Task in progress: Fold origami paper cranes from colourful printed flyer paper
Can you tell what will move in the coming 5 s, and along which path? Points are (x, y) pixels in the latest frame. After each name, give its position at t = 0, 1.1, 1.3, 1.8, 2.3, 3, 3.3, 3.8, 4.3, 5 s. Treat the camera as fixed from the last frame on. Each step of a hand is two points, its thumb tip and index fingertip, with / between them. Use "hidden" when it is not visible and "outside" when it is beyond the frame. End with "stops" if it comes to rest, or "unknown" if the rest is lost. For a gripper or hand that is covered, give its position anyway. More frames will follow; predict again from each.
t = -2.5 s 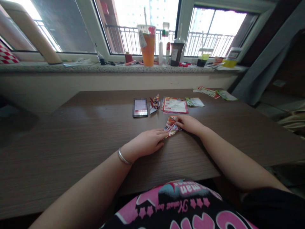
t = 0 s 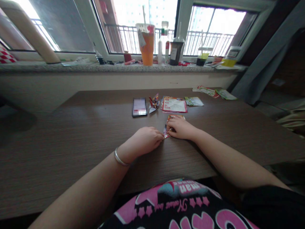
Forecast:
colourful folded flyer paper: (168, 127) (173, 120) (173, 120) (174, 120) (178, 120) (182, 122) stops
left hand: (162, 140)/(163, 142) (161, 140)/(163, 141) (161, 140)/(162, 141) (159, 141)/(162, 142) (158, 134)/(160, 135) (158, 138)/(158, 138) (159, 138)/(163, 137) (158, 137)/(161, 137) (158, 137)/(162, 137) (153, 138)/(155, 139)

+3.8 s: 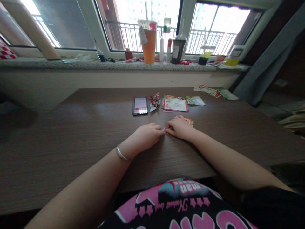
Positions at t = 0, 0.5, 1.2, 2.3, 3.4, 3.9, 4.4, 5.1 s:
colourful folded flyer paper: (186, 121) (186, 121) (184, 121) (184, 121) (185, 121) (184, 121) (166, 122) (163, 122)
left hand: (159, 136)/(163, 136) (159, 135)/(163, 135) (154, 136)/(156, 138) (158, 136)/(162, 136) (155, 136)/(158, 137) (155, 134)/(157, 135) (160, 137)/(158, 139) (162, 137)/(165, 131)
right hand: (165, 131)/(168, 131) (166, 131)/(167, 130) (164, 132)/(168, 131) (165, 131)/(167, 131) (165, 131)/(168, 131) (165, 132)/(168, 131) (165, 130)/(166, 118) (164, 128)/(163, 114)

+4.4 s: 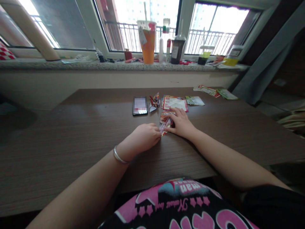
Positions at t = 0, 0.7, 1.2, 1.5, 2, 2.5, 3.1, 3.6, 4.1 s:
left hand: (160, 137)/(158, 139) (162, 137)/(164, 131) (164, 136)/(166, 126) (164, 136)/(166, 126) (164, 137)/(164, 125) (165, 136)/(164, 124) (165, 137)/(167, 127) stops
right hand: (165, 130)/(165, 118) (164, 128)/(163, 114) (166, 124)/(166, 118) (167, 124)/(169, 122) (163, 134)/(164, 117) (164, 131)/(166, 119) (168, 122)/(169, 117) (169, 121)/(170, 119) (172, 119)/(172, 119)

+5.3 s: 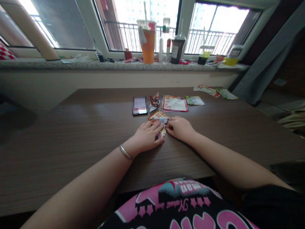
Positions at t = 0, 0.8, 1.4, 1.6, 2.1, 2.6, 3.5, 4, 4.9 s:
colourful folded flyer paper: (161, 122) (161, 121) (162, 124) (162, 124) (162, 129) (162, 129) (166, 133) (165, 130) (163, 129)
left hand: (164, 139)/(163, 125) (164, 139)/(164, 126) (165, 143)/(164, 125) (165, 144)/(164, 124) (164, 139)/(162, 124) (163, 139)/(159, 120) (161, 139)/(161, 118) (154, 131)/(154, 129) (149, 131)/(149, 127)
right hand: (166, 127)/(169, 129) (166, 138)/(167, 140) (170, 127)/(169, 128) (169, 124)/(170, 123) (169, 126)/(165, 117) (168, 132)/(162, 116) (174, 133)/(167, 124) (174, 133)/(168, 125) (176, 132)/(170, 127)

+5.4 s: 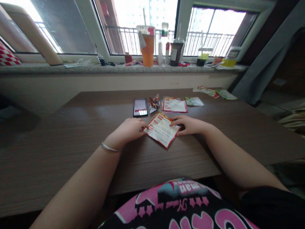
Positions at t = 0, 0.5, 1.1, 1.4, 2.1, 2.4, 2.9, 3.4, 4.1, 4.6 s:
colourful folded flyer paper: (163, 130) (161, 130) (160, 125) (162, 123) (163, 124) (162, 124) (163, 125) (161, 121) (160, 128) (160, 128)
left hand: (147, 131)/(149, 130) (147, 133)/(148, 131) (146, 132)/(148, 130) (151, 131)/(149, 130) (154, 129)/(146, 128) (153, 130)/(147, 128) (149, 130)/(150, 127) (150, 123)/(152, 123) (152, 133)/(154, 136) (153, 136)/(156, 139)
right hand: (176, 137)/(169, 128) (176, 131)/(169, 128) (177, 129)/(174, 131) (177, 128)/(177, 130) (174, 129)/(174, 125) (174, 129)/(174, 125) (177, 128)/(174, 125) (175, 123)/(174, 124) (172, 135)/(169, 134) (173, 136)/(167, 136)

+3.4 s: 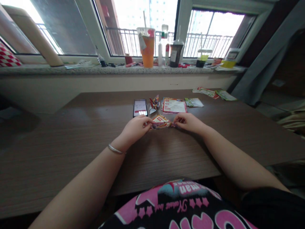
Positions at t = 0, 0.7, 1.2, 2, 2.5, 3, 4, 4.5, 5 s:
colourful folded flyer paper: (161, 122) (161, 128) (160, 128) (158, 123) (158, 122) (159, 124) stops
left hand: (151, 124)/(152, 124) (152, 134)/(154, 136) (154, 137)/(156, 140) (160, 149)/(163, 139) (160, 141)/(157, 140) (156, 131)/(154, 133) (155, 131)/(153, 133) (154, 131)/(151, 134) (152, 130)/(149, 133)
right hand: (176, 123)/(174, 124) (173, 136)/(170, 134) (173, 136)/(167, 137) (169, 133)/(166, 136) (169, 135)/(167, 136) (170, 134)/(166, 132) stops

